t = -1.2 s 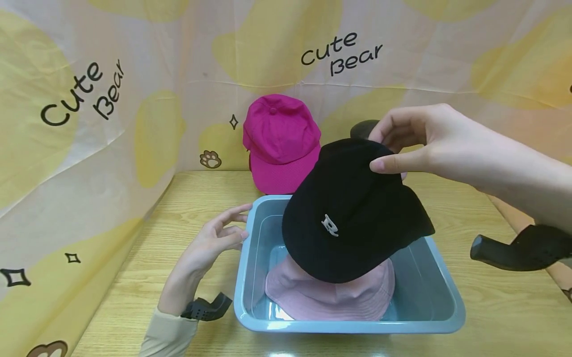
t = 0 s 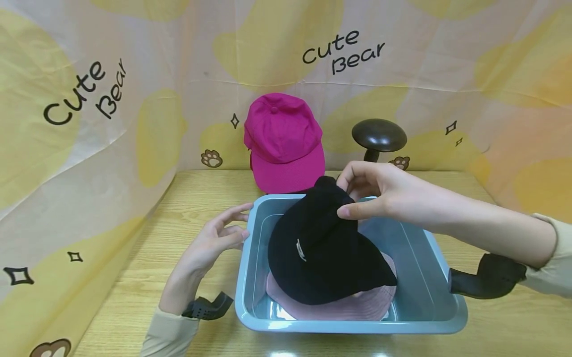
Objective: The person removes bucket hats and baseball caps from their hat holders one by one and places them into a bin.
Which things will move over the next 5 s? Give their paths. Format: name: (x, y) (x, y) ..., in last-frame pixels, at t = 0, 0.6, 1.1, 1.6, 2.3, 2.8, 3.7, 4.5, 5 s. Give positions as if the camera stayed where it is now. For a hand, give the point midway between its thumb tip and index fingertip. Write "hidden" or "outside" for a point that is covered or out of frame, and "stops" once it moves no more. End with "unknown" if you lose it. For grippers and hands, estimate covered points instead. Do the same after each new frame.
black baseball cap with white R: (325, 246) (332, 250) (341, 267) (342, 268) (342, 273) stops
right hand: (335, 206) (349, 218) (363, 224) (380, 230) (387, 242) (387, 246) (384, 245) (376, 235) (367, 223)

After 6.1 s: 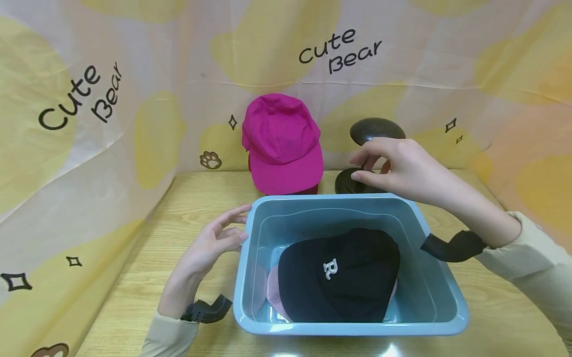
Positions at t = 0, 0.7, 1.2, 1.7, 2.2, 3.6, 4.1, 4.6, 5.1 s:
right hand: (350, 173) (339, 144) (329, 129) (320, 113) (309, 107) (272, 109) (269, 106) (267, 109) (266, 111)

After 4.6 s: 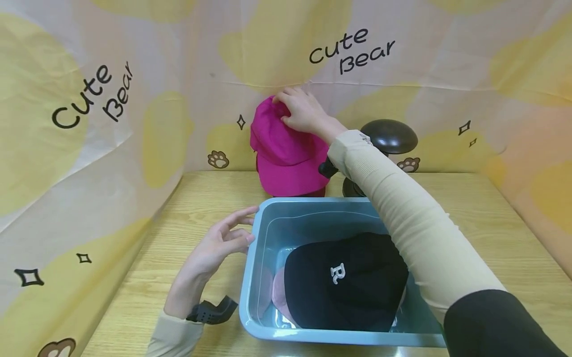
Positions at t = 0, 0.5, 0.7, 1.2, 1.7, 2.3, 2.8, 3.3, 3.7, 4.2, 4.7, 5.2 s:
magenta baseball cap: (290, 148) (290, 148) (290, 148) (289, 149) (287, 149) (287, 149) (288, 147) (292, 146) (291, 143) (292, 139) (290, 134) (296, 137)
right hand: (276, 109) (275, 111) (275, 113) (275, 114) (278, 111) (277, 106) (277, 101) (278, 96) (282, 93) (286, 89) (288, 83) (292, 81)

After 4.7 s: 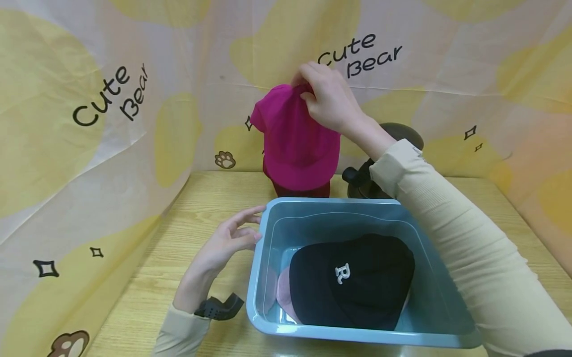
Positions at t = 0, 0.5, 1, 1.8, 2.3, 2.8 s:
magenta baseball cap: (298, 138) (303, 140) (313, 143) (334, 147) (340, 146) (346, 142)
right hand: (296, 87) (300, 86) (312, 91) (333, 96) (342, 93) (351, 83)

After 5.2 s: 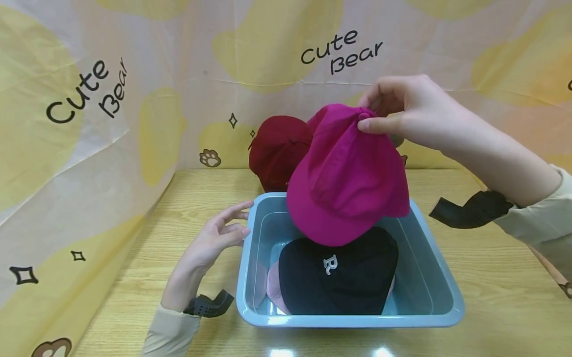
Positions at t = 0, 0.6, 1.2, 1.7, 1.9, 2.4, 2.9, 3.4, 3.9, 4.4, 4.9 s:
magenta baseball cap: (349, 176) (347, 199) (328, 219) (319, 235) (322, 239) (326, 242) (335, 255) (338, 255) (337, 254) (335, 257) (335, 258)
right hand: (355, 122) (347, 146) (328, 172) (321, 195) (325, 199) (345, 209) (361, 226) (373, 226) (357, 219) (346, 235) (345, 247)

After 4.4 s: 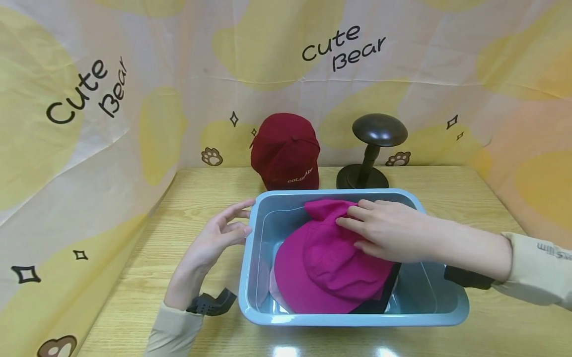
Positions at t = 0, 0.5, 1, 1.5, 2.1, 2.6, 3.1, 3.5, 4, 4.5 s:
right hand: (345, 236) (344, 249) (345, 252) (346, 254) (346, 238) (340, 231) (333, 223) (329, 214) (323, 192) (313, 171)

